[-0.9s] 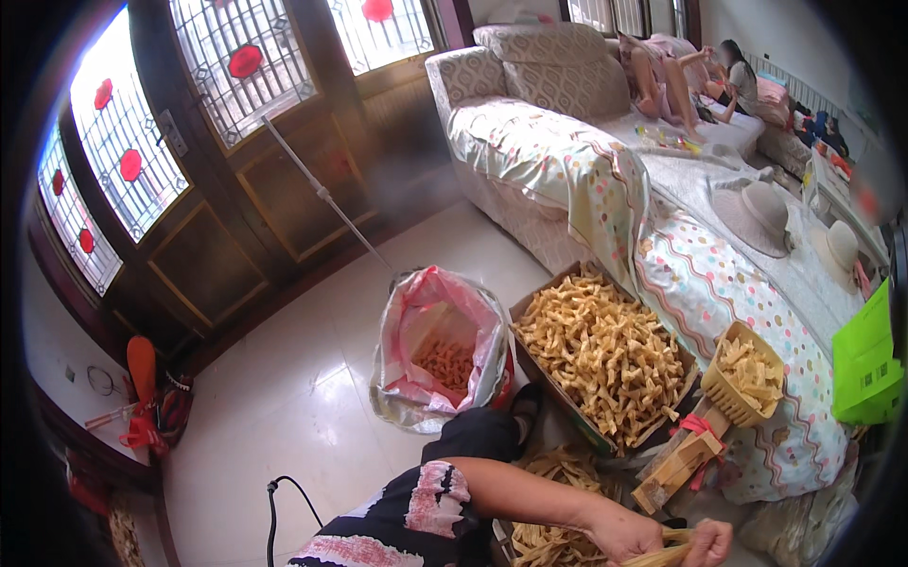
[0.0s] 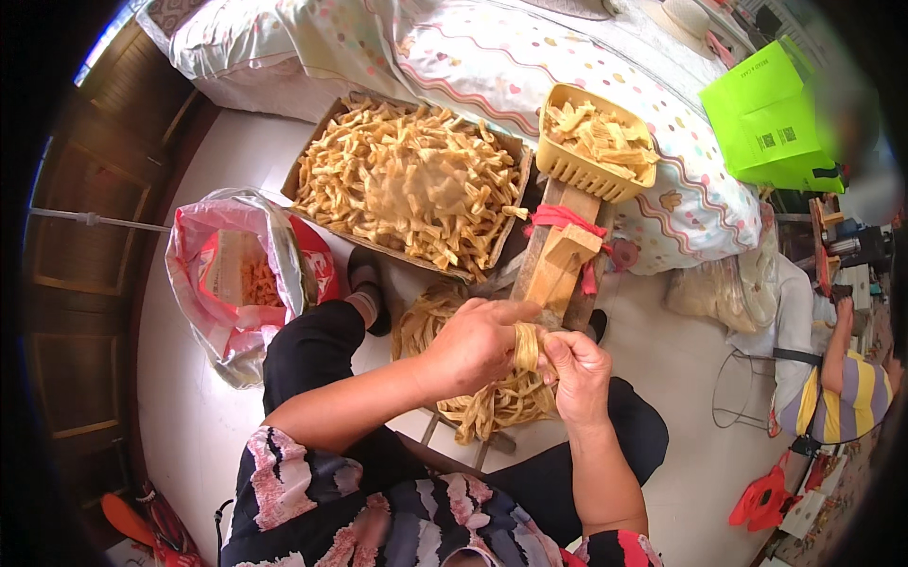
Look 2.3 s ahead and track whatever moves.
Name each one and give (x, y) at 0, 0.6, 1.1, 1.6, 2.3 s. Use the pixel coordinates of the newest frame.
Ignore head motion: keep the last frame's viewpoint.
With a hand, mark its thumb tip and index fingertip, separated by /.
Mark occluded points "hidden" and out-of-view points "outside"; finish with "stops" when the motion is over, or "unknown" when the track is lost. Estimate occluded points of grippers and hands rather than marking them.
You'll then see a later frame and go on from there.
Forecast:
bundle of tan tofu skin strips: (528, 347) (519, 355) (519, 336) (533, 292) (520, 353)
left hand: (520, 361)/(534, 333) (503, 312)/(514, 315) (518, 333)/(508, 327) (530, 288)/(519, 282) (521, 342)/(520, 345)
right hand: (554, 338)/(540, 346) (546, 358)/(524, 408) (547, 348)/(545, 354) (577, 298)/(578, 306) (515, 363)/(531, 351)

